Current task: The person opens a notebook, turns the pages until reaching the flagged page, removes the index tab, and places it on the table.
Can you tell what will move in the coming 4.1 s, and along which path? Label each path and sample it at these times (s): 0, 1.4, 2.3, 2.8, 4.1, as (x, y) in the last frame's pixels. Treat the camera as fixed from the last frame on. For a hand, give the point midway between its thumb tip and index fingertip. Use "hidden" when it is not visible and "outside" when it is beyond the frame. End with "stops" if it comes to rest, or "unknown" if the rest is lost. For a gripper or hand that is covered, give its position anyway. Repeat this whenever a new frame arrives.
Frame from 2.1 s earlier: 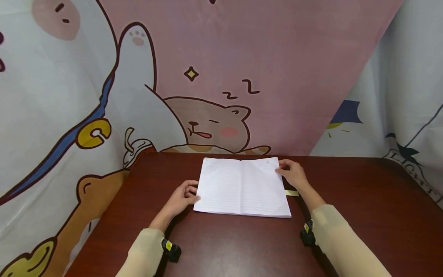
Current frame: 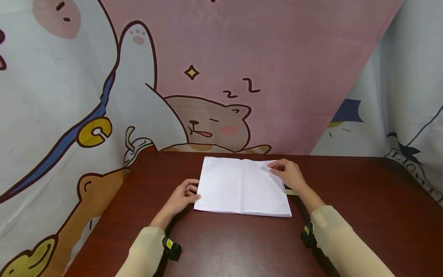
right hand: (275, 169) (274, 171) (270, 171) (268, 170) (263, 168)

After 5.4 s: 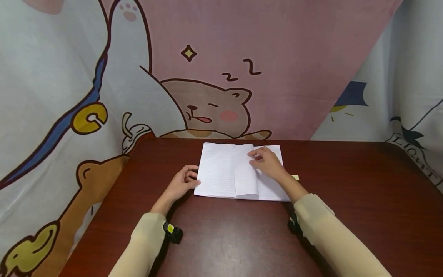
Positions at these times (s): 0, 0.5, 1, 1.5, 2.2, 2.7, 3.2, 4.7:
right hand: (255, 159) (249, 160) (241, 163) (232, 172) (238, 166) (248, 163) (259, 159) (287, 155)

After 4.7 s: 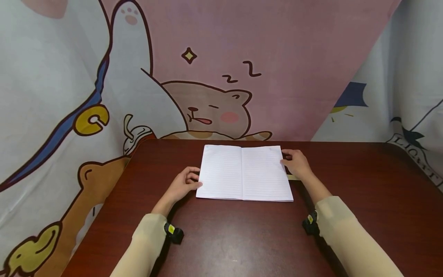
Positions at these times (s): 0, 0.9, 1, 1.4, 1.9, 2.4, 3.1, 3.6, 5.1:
right hand: (288, 156) (286, 155) (285, 155) (284, 154) (275, 155) (274, 158) (266, 160) (260, 162) (248, 165)

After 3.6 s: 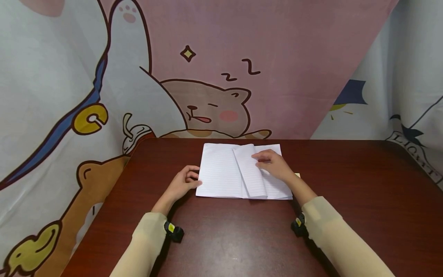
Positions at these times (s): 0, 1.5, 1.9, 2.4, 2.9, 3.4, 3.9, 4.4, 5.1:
right hand: (260, 160) (247, 163) (243, 165) (240, 169) (256, 159) (287, 154) stops

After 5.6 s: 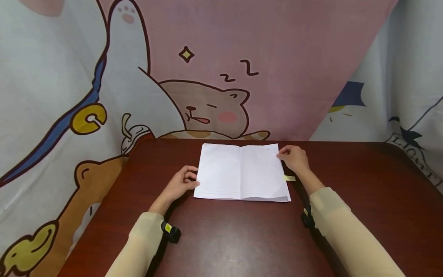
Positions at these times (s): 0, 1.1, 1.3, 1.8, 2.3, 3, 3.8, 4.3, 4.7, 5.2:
left hand: (203, 177) (203, 177) (203, 177) (203, 177) (203, 177) (203, 177) (203, 177) (199, 175) (203, 173) (241, 175)
right hand: (284, 155) (274, 153) (270, 153) (265, 157) (258, 164) (249, 166) (241, 169) (239, 176) (266, 165) (296, 167)

